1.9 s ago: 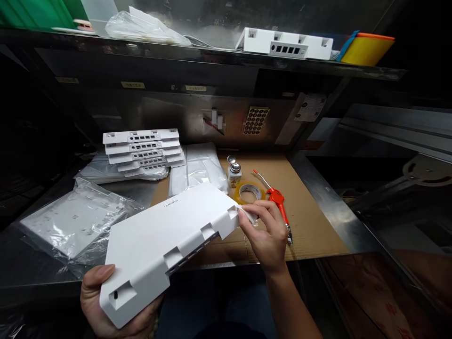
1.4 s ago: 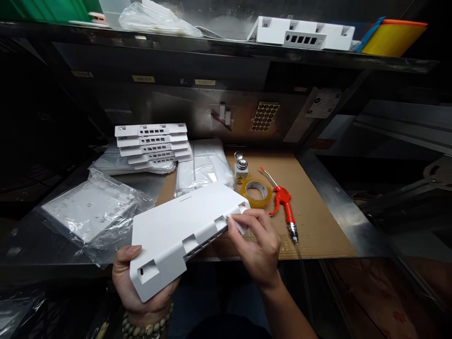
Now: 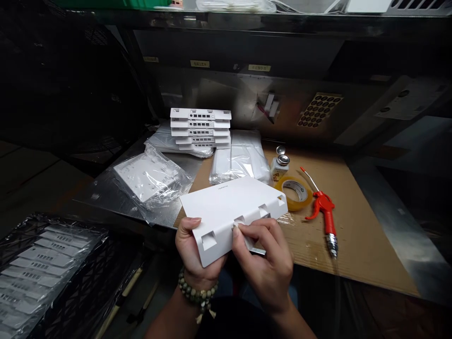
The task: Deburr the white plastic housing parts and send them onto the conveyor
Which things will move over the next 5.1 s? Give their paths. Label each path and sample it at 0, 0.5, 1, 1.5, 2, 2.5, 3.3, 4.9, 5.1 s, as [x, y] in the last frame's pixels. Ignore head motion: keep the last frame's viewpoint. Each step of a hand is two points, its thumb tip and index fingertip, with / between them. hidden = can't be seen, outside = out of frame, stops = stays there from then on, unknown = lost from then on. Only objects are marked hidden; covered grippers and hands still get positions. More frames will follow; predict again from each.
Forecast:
white plastic housing: [232, 211] [234, 207] [235, 212] [226, 208] [229, 211] [236, 212] [253, 213] [217, 185] [217, 186]
small white wiping pad: [237, 227] [205, 249] [213, 274] [302, 236] [297, 208] [296, 207] [313, 208] [303, 149] [308, 158]
left hand: [200, 217]/[208, 195] [203, 217]/[217, 196] [198, 207]/[211, 193] [184, 202]/[205, 193] [167, 201]/[189, 188] [185, 196]/[201, 189] [229, 216]/[235, 212] [186, 193]/[193, 163] [189, 195]/[193, 164]
right hand: [239, 231]/[237, 232] [213, 253]/[209, 258] [219, 271]/[216, 275] [302, 235]/[300, 233] [299, 209]/[287, 203] [297, 209]/[286, 205] [319, 206]/[302, 212] [307, 143]/[304, 149] [312, 151]/[302, 157]

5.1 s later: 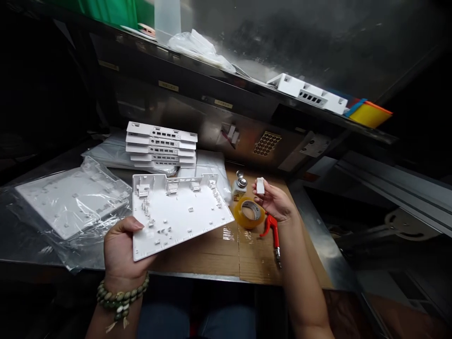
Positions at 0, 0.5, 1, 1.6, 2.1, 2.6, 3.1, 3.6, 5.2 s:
white plastic housing: [178, 211] [189, 216] [201, 243] [199, 241] [199, 241] [199, 241] [199, 241] [199, 241] [204, 240]
small white wiping pad: [260, 186] [243, 224] [238, 237] [225, 255] [233, 255] [237, 239] [237, 241] [237, 243] hidden
left hand: [143, 227]/[152, 187] [158, 230]/[168, 196] [177, 225]/[164, 206] [213, 259]/[220, 257] [228, 258]/[229, 265] [232, 245]/[235, 232] unknown
right hand: [262, 181]/[255, 184] [250, 219]/[238, 212] [243, 248]/[243, 236] [228, 261]/[224, 255] [236, 257]/[237, 270] [427, 315]/[411, 303] [335, 241]/[336, 239] [374, 247]/[363, 252] unknown

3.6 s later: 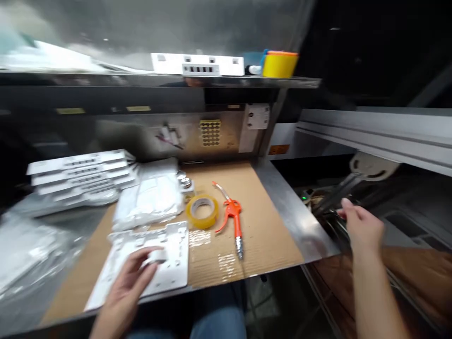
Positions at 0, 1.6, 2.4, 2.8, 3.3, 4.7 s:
white plastic housing: [145, 262] [103, 272] [88, 268] [87, 259] [83, 269] [91, 274]
small white wiping pad: [158, 255] hidden [185, 182] [110, 238] outside [157, 261]
left hand: [159, 266]/[163, 256] [63, 257]/[109, 239] [26, 280]/[81, 239] [41, 261]/[86, 234] [48, 268]/[96, 233] outside/[28, 260]

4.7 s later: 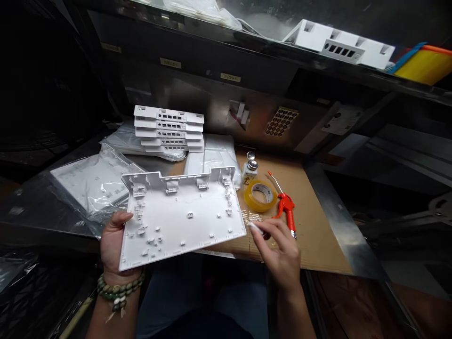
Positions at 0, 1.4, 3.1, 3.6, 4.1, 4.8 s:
white plastic housing: [184, 217] [214, 237] outside outside outside hidden
small white wiping pad: [254, 228] [215, 193] hidden hidden hidden hidden
red air blow gun: [287, 208] [287, 208] hidden outside [204, 331] hidden
left hand: [134, 213]/[142, 188] [213, 231]/[206, 192] [79, 312]/[105, 276] outside/[95, 300] [73, 332]/[110, 291] unknown
right hand: [257, 231]/[253, 225] [222, 194]/[218, 190] unknown

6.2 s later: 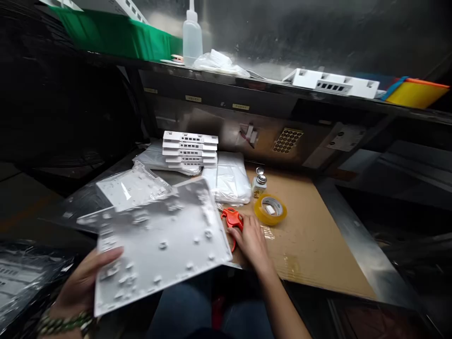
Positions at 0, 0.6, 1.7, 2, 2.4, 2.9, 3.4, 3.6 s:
white plastic housing: hidden [301, 250] [301, 230] [278, 215] [281, 209] [270, 211] [273, 196] [259, 197]
red air blow gun: [232, 219] [242, 218] stops
right hand: [232, 225]/[238, 217] [335, 267]/[317, 257] [327, 253]/[314, 243] [288, 238]/[280, 235] [290, 233]/[284, 232] [277, 230]/[273, 228] [277, 231]/[273, 228] [266, 223]/[260, 219]

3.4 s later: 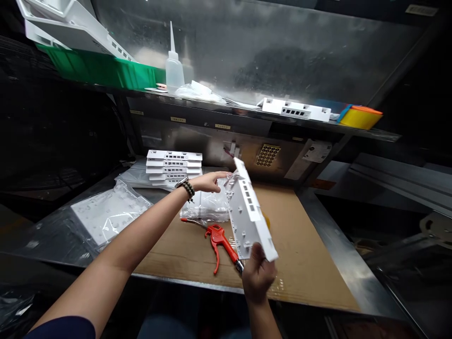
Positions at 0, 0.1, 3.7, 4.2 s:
white plastic housing: [247, 213] [235, 214] [302, 226] [302, 226]
white plastic housing: [174, 155] [174, 155] [164, 254] [195, 257]
clear plastic bag: [210, 201] [208, 202] [308, 230] [308, 230]
left hand: [215, 188]/[232, 177] [217, 185]/[231, 171] [135, 261]/[134, 220] [169, 260]/[156, 221]
right hand: [254, 247]/[253, 244] [244, 239]/[241, 235] [243, 259]/[236, 242] [251, 258]/[252, 239]

